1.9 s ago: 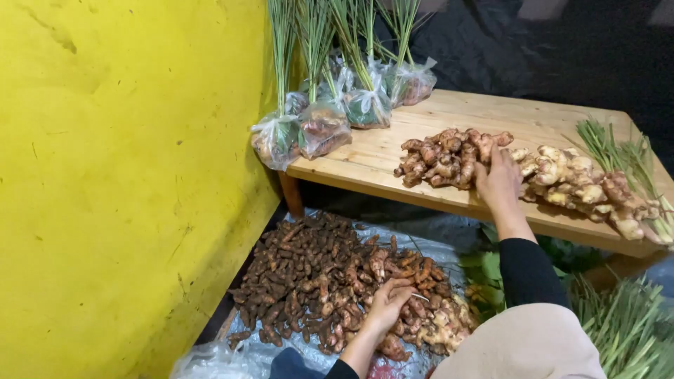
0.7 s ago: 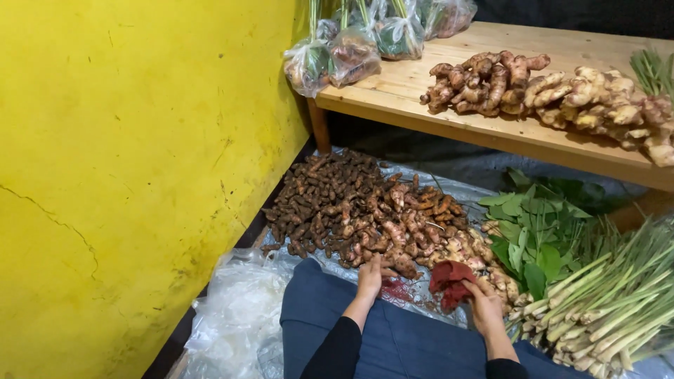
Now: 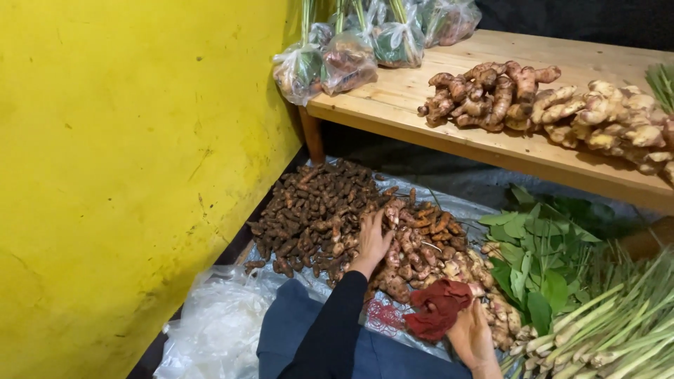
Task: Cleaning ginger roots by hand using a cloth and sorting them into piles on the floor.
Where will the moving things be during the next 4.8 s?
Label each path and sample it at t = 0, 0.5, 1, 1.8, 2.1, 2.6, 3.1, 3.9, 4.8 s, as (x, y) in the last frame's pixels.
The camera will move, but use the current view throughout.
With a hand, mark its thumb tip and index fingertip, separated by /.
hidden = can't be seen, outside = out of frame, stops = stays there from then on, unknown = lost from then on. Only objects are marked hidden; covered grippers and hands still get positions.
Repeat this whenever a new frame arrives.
large pinkish ginger root: (391, 216) (390, 209) (385, 212) (412, 310) (423, 318) (412, 291) (401, 280) (423, 304) (417, 320)
left hand: (391, 232)/(382, 209) (382, 218)/(388, 205) (385, 219)/(369, 209) (416, 312)/(416, 299) (418, 318)/(417, 303) (400, 287)/(399, 267) (402, 294)/(378, 263) (420, 325)/(413, 286) (420, 339)/(426, 314)
right hand: (477, 298)/(449, 285) (467, 293)/(447, 281) (465, 299)/(442, 288) (430, 314)/(452, 294) (447, 299)/(449, 297) (444, 302)/(447, 295) (455, 301)/(450, 291) (454, 288)/(450, 287) (439, 286)/(436, 293)

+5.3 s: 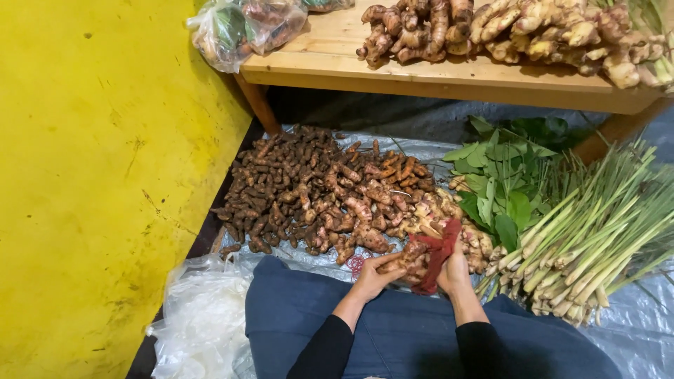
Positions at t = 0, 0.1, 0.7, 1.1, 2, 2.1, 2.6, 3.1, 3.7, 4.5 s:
red cloth: (437, 256) (429, 256) (426, 260) (426, 263) (421, 261) (424, 261) (414, 267) (415, 263) (421, 268) (421, 265)
large pinkish ginger root: (409, 261) (407, 263) (405, 259) (407, 261) (397, 245) (398, 245) (394, 235) (392, 234) (401, 231) (422, 214)
small branched ginger root: hidden hidden hidden hidden hidden hidden hidden hidden (324, 205) (352, 220)
left hand: (408, 275)/(405, 256) (407, 276)/(403, 257) (401, 264)/(398, 251) (404, 267)/(401, 253) (395, 256)/(390, 243) (395, 258)/(391, 244) (388, 250)/(383, 237) (393, 256)/(385, 238) (328, 211)/(321, 198) (338, 224)/(337, 216)
right hand: (459, 228)/(434, 223) (436, 229)/(423, 229) (434, 238)/(431, 232) (429, 239)/(429, 237) (423, 241)/(422, 243) (430, 241)/(426, 248) (406, 250)/(411, 247) (400, 260)/(412, 249) (419, 257)/(417, 250) (421, 250)/(423, 245)

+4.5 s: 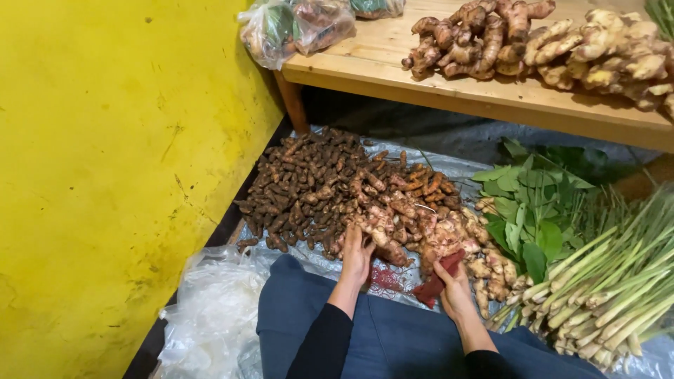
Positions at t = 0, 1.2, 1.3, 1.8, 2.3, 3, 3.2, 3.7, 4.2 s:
red cloth: (437, 279) (429, 260) (431, 260) (431, 270) (434, 260) (440, 278) (434, 277) (425, 265) (436, 276)
small branched ginger root: (371, 226) (412, 272) (414, 273) (397, 253) (412, 263) (419, 263) (411, 270) (403, 256) (395, 256)
left hand: (357, 228)/(355, 221) (425, 281)/(424, 259) (427, 281)/(426, 259) (401, 252)/(397, 243) (421, 276)/(416, 260) (423, 276)/(421, 260) (409, 260)/(413, 259) (402, 255)/(405, 259) (408, 263)/(401, 258)
right hand: (438, 265)/(440, 259) (427, 262)/(429, 248) (424, 262)/(429, 251) (440, 253)/(438, 248) (430, 256)/(429, 258) (440, 252)/(437, 262) (447, 251)/(443, 255) (413, 263)/(417, 262) (447, 244)/(433, 250)

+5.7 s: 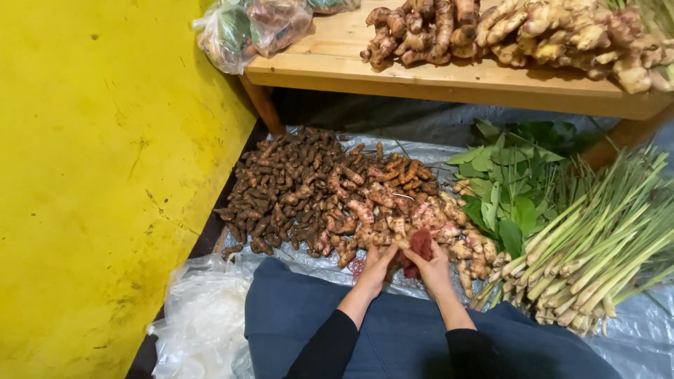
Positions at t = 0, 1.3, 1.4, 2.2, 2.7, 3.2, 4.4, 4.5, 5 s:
red cloth: (417, 251) (430, 266) (430, 266) (439, 252) (447, 253) (408, 287) hidden hidden hidden
large pinkish ginger root: (433, 215) (429, 223) (428, 221) (422, 246) (424, 257) (370, 219) (435, 85) (433, 78) outside
small branched ginger root: (392, 232) (405, 230) (405, 228) (401, 240) (400, 251) (346, 219) (340, 60) (339, 60) (346, 49)
left hand: (394, 249)/(384, 235) (420, 243)/(400, 227) (418, 243)/(398, 227) (403, 256)/(408, 247) (403, 272)/(411, 260) (363, 232)/(342, 225) (345, 58)/(329, 67) (346, 59)/(330, 69) (352, 59)/(337, 59)
right hand: (400, 253)/(412, 244) (425, 250)/(428, 245) (426, 250)/(429, 245) (438, 235)/(441, 227) (455, 241)/(445, 239) (394, 278)/(399, 260) (441, 112)/(452, 97) (440, 107)/(444, 92) (398, 39)/(405, 11)

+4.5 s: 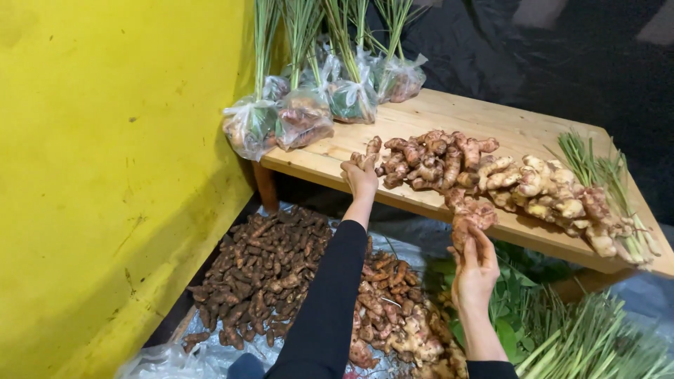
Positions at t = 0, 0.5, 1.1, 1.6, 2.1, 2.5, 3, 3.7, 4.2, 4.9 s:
large pinkish ginger root: (470, 215) (461, 143) (438, 122) (423, 129) stops
left hand: (373, 158)/(355, 162) (378, 158)/(363, 155) (391, 167)/(377, 155) (394, 183)/(378, 162) (383, 250)/(378, 232) (363, 327)/(361, 312) outside/(346, 368) outside (368, 375)/(369, 361) (382, 336)/(381, 331)
right hand: (470, 239)/(475, 226) (442, 174)/(453, 154) (429, 149)/(433, 132) (423, 160)/(428, 137) (421, 201)/(428, 176) (414, 338)/(415, 325) outside outside outside (448, 365)/(439, 354)

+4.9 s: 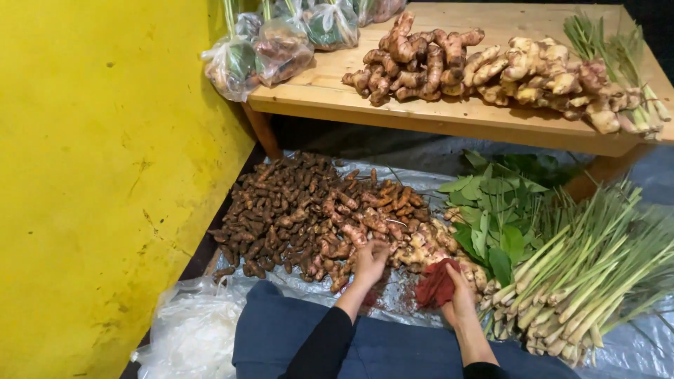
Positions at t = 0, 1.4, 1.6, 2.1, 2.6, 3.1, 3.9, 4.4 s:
red cloth: (436, 284) (418, 283) (417, 283) (421, 278) (413, 260) (413, 264) (424, 260) (424, 255)
small orange turmeric root: (377, 251) (401, 258) (401, 265) (401, 250) (399, 253) (397, 252) (388, 201) hidden
left hand: (388, 251)/(388, 248) (408, 258)/(410, 258) (409, 266)/(409, 265) (398, 254)/(393, 242) (403, 255)/(399, 249) (404, 259)/(397, 253) (397, 210)/(382, 195) (399, 203)/(391, 194)
right hand: (450, 267)/(442, 260) (409, 275)/(417, 263) (409, 273)/(417, 264) (434, 248)/(431, 241) (414, 248)/(420, 245) (410, 256)/(419, 247) (441, 243)/(439, 240) (437, 241)/(435, 236)

